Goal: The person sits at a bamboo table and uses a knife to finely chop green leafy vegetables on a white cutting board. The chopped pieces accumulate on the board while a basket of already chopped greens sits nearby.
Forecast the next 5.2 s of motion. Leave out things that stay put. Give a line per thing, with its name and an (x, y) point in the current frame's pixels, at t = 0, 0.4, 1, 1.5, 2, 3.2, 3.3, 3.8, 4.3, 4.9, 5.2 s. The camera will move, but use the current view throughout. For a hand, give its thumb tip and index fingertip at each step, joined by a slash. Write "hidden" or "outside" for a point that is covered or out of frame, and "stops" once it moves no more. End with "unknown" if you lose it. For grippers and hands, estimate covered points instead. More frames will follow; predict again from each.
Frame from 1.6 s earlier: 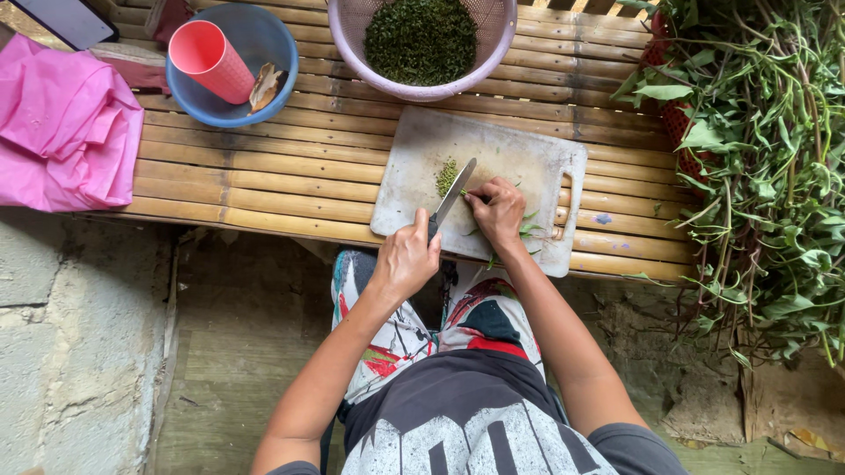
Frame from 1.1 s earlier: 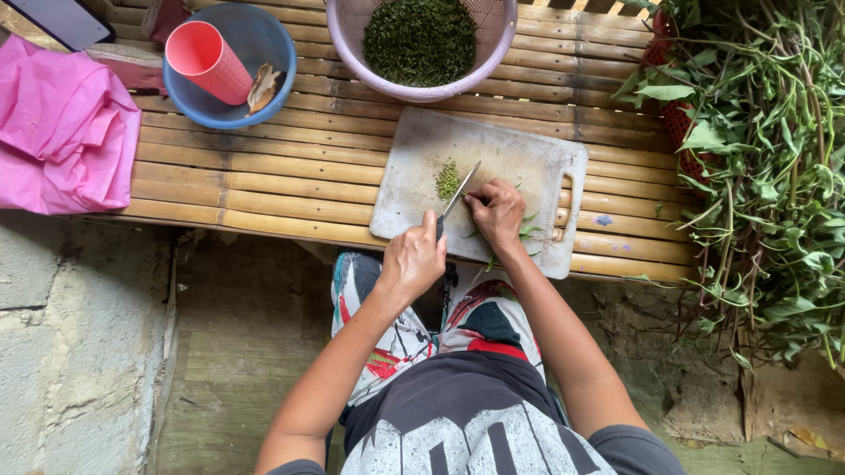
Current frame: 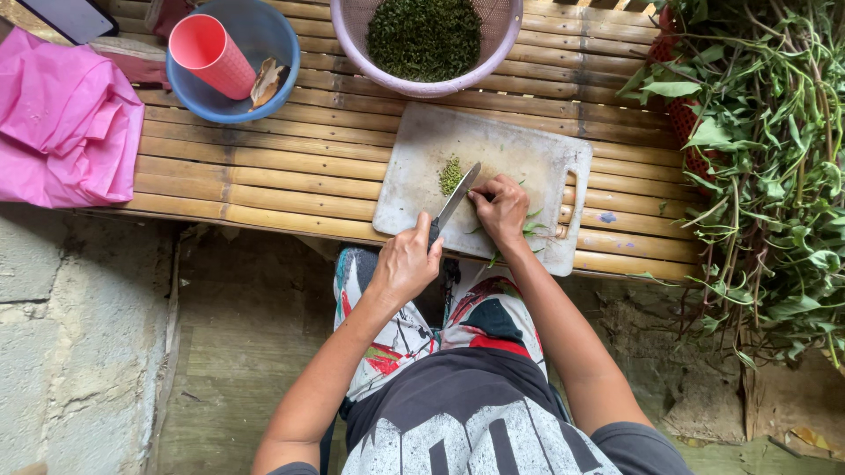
dark-handled kitchen knife: (446, 210) (455, 198) (448, 210) (448, 210) (455, 206) (459, 196) (457, 200) (449, 211) stops
left hand: (439, 238)/(425, 224) (451, 224)/(438, 205) (441, 239)/(426, 224) (442, 241)/(427, 219) (450, 236)/(435, 209) (454, 226)/(440, 208) (452, 230)/(438, 211) (442, 242)/(429, 228) (451, 244)/(437, 226) (445, 243)/(430, 227) (445, 246)/(430, 225)

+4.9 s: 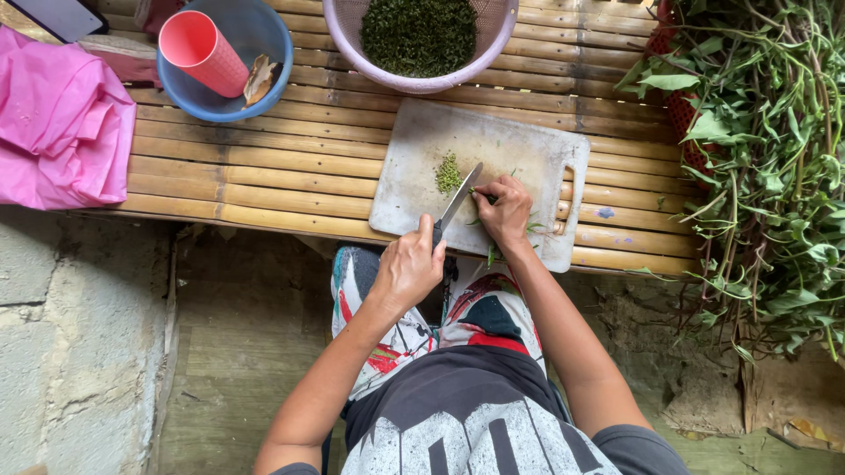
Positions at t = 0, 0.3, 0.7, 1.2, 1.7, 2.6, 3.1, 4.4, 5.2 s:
left hand: (442, 243)/(427, 227) (441, 246)/(426, 225) (451, 234)/(437, 216) (441, 245)/(426, 231) (442, 244)/(427, 229) (443, 246)/(430, 230) (448, 249)/(435, 231) (454, 233)/(441, 216) (430, 239)/(415, 226)

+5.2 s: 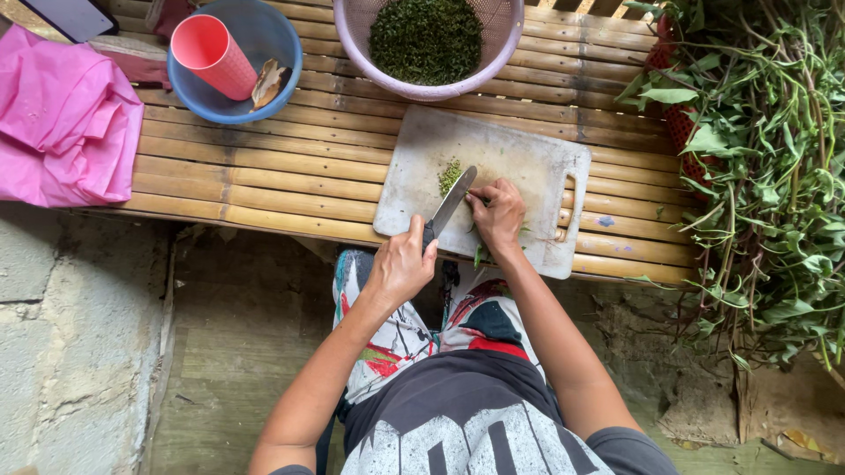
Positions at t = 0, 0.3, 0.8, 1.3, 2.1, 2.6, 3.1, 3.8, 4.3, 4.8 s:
left hand: (434, 242)/(420, 230) (436, 240)/(422, 227) (438, 241)/(426, 225) (445, 239)/(429, 225) (450, 238)/(436, 219) (437, 246)/(424, 227) (442, 246)/(428, 227) (441, 248)/(428, 231) (449, 243)/(436, 217) (438, 246)/(426, 230)

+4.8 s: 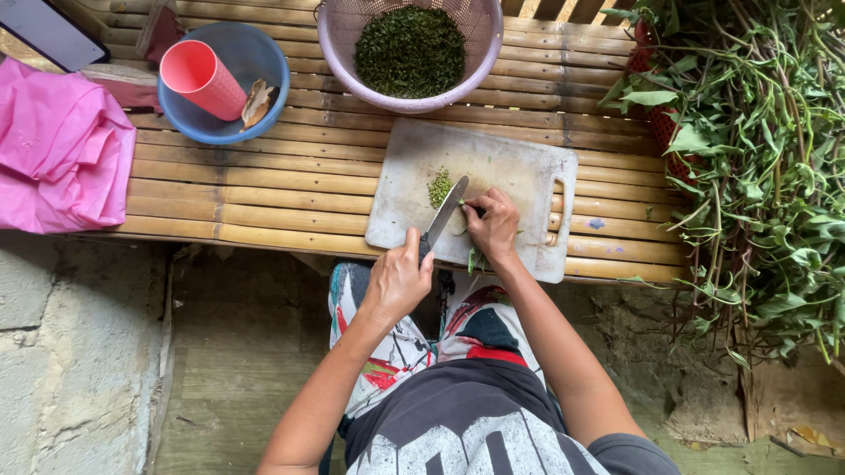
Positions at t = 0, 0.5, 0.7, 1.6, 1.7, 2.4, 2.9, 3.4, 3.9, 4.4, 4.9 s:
dark-handled kitchen knife: (437, 224) (440, 224) (448, 213) (441, 226) (442, 226) (444, 223) (444, 227) (452, 217) (446, 227) (454, 215) (444, 226)
left hand: (429, 255)/(417, 240) (435, 254)/(421, 238) (445, 243)/(429, 227) (435, 258)/(420, 238) (435, 256)/(421, 243) (439, 253)/(424, 239) (438, 258)/(423, 246) (448, 248)/(433, 233) (441, 255)/(426, 244) (449, 245)/(435, 228) (439, 256)/(425, 242)

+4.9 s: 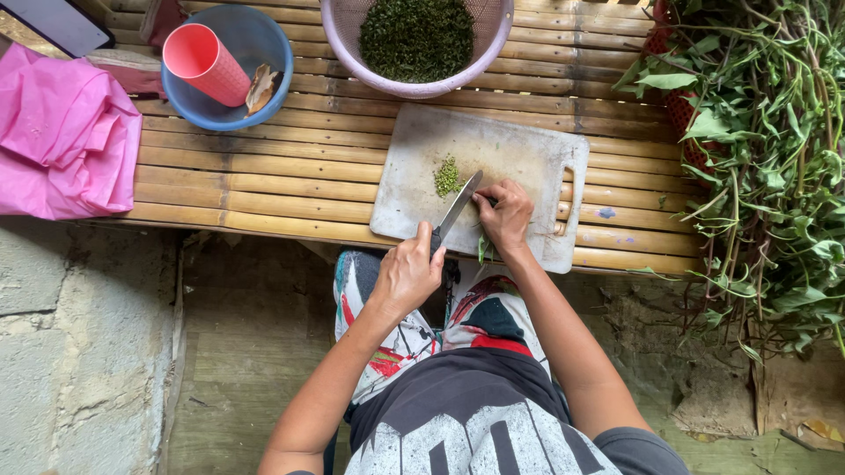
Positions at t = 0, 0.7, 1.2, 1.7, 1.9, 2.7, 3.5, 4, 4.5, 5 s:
left hand: (442, 248)/(428, 234) (443, 251)/(429, 233) (449, 244)/(434, 218) (446, 247)/(432, 233) (452, 245)/(438, 227) (442, 254)/(428, 239) (454, 246)/(441, 228) (439, 254)/(426, 238) (441, 255)/(428, 238) (452, 243)/(439, 226)

